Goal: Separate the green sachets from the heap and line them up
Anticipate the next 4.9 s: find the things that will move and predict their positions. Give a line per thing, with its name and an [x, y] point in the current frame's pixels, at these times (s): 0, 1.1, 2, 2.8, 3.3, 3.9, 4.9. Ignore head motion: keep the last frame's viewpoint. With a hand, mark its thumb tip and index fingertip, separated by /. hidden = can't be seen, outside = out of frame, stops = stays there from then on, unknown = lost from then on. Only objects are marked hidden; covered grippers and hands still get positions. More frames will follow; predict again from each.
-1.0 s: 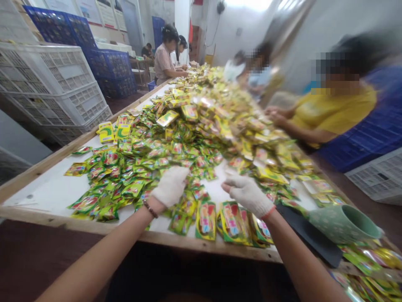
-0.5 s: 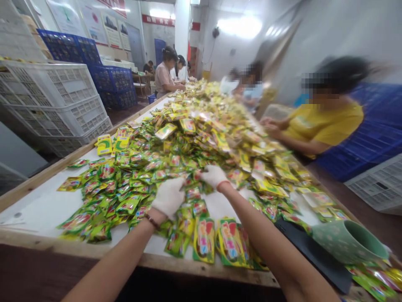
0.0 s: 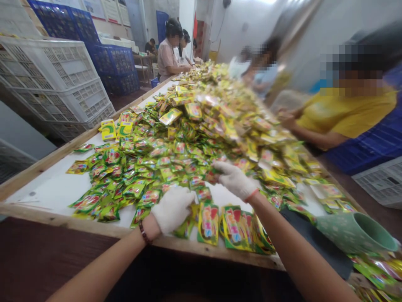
yellow-green snack pouch: [188, 210] [203, 185] [208, 175] [208, 182] [214, 185] [211, 181] [191, 215]
bunch of small green sachets: [212, 176] [240, 168] [229, 174] [228, 181] [230, 180] hidden hidden
left hand: [186, 207]/[190, 206] [207, 184]/[207, 181] [204, 174]/[211, 163] [203, 189]/[209, 177] [210, 192]/[214, 177] [206, 187]/[212, 172] [188, 205]/[188, 197]
right hand: [212, 175]/[209, 170] [240, 171]/[238, 171] [230, 173]/[227, 171] [228, 177]/[223, 173] [227, 179]/[222, 177] [223, 182]/[217, 183] [200, 205]/[195, 199]

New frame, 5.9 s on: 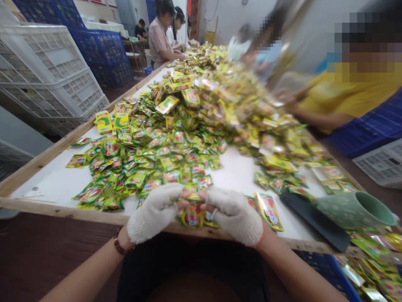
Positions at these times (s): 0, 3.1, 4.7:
left hand: [188, 199]/[189, 201] [196, 206]/[199, 195] [178, 177]/[183, 170]

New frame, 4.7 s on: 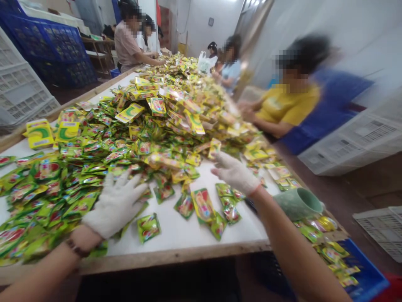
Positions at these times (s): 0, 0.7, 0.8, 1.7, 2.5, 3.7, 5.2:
yellow-green snack pouch: hidden [161, 189] [161, 189] [161, 189] [161, 189] [175, 220] [188, 218]
yellow-green snack pouch: hidden [138, 172] [139, 192] stops
small green sachet: hidden [209, 198] [214, 204] [220, 208] [195, 214] [194, 217] hidden
left hand: [142, 196]/[148, 187] [147, 200]/[150, 198] [136, 201]/[140, 197] [183, 190]/[179, 181] [189, 211]/[191, 211] [171, 227]/[177, 208] [182, 217]/[179, 204]
right hand: [210, 169]/[209, 154] [206, 184]/[202, 179] [214, 187]/[212, 183] [219, 210]/[220, 202] [192, 216]/[188, 203] [191, 212]/[187, 209] [203, 208]/[200, 202]

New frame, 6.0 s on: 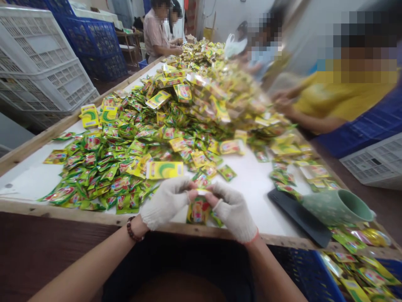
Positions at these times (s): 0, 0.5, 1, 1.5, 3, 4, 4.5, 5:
yellow-green snack pouch: [200, 206] [201, 208] [259, 211] [270, 212] stops
yellow-green snack pouch: [165, 169] [165, 169] [165, 169] [165, 169] [165, 169] [195, 187] [196, 198] [198, 198]
bunch of small green sachets: hidden hidden [220, 195] [217, 192] [212, 190] [218, 192] [215, 196] [216, 196]
left hand: [198, 192]/[197, 194] [196, 201]/[200, 201] [205, 202]/[201, 195] [215, 166]/[214, 165] [207, 187]/[197, 190] [193, 198]/[188, 165] [189, 203]/[192, 188] [192, 203]/[197, 186]
right hand: [206, 195]/[203, 195] [207, 204]/[199, 200] [255, 187]/[251, 185] [219, 196]/[219, 187] [215, 187]/[221, 196] [217, 185]/[214, 182] [218, 188]/[218, 190] [219, 192]/[216, 192]

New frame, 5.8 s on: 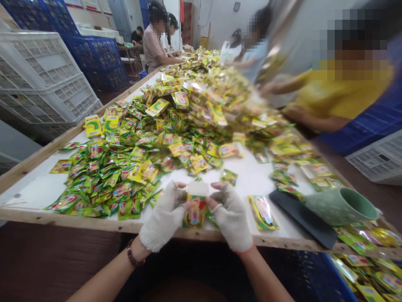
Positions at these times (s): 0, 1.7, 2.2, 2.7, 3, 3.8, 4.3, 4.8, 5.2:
yellow-green snack pouch: [195, 206] [194, 212] [252, 214] stops
yellow-green snack pouch: hidden hidden hidden [188, 174] [193, 190] [199, 168] [195, 194] stops
bunch of small green sachets: hidden [197, 186] [200, 187] [207, 182] [208, 185] [228, 153] [218, 187] [219, 189] [217, 191]
right hand: [209, 196]/[209, 187] [205, 207]/[195, 204] [214, 186]/[215, 189] [206, 185]/[207, 184] [203, 187]/[204, 184] [225, 151]/[226, 147] [222, 183]/[220, 181] [221, 186]/[219, 183] [219, 189]/[215, 186]

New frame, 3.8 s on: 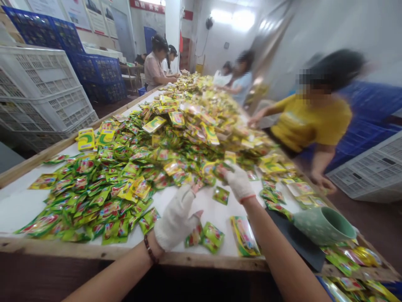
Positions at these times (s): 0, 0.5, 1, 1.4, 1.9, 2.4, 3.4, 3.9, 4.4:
yellow-green snack pouch: [193, 186] [189, 214] [190, 219] [189, 215] [194, 220] [188, 216] [180, 221] [178, 228] [177, 232]
bunch of small green sachets: [222, 171] [212, 207] [213, 209] [210, 211] [206, 215] [203, 211] hidden hidden hidden
left hand: [200, 208]/[200, 188] [188, 220]/[190, 200] [186, 225]/[193, 204] [191, 225]/[191, 206] [189, 225]/[195, 205] [185, 223]/[189, 202] [173, 219]/[174, 202] [173, 215]/[174, 209] [171, 217]/[171, 225]
right hand: [219, 169]/[219, 166] [215, 203]/[214, 200] [215, 206]/[213, 202] [213, 209]/[209, 206] [211, 208]/[206, 210] [207, 210]/[205, 200] [192, 212]/[189, 203] [186, 215]/[183, 207] [187, 218]/[181, 220]

